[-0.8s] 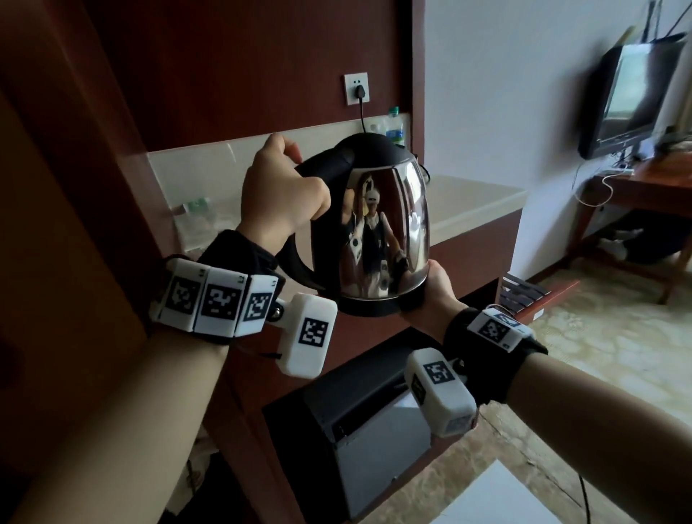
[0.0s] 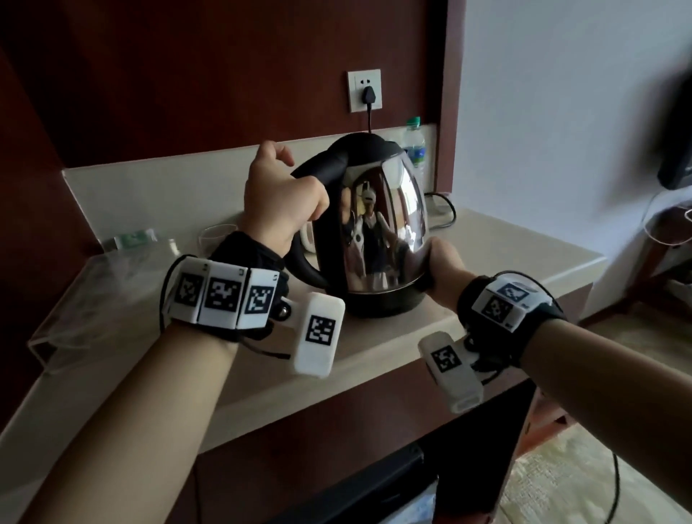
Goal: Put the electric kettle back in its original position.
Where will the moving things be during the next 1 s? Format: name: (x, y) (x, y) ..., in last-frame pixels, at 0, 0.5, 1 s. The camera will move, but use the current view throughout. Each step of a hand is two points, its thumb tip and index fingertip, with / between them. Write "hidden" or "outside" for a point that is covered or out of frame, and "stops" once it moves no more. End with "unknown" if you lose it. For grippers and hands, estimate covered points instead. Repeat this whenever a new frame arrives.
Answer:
stainless steel electric kettle with black handle: (368, 225) (382, 220) (380, 230)
left hand: (316, 213)/(301, 165) (339, 209)/(332, 166) (343, 216)/(333, 175)
right hand: (410, 263)/(407, 253) (422, 258)/(413, 258) (412, 244)/(412, 247)

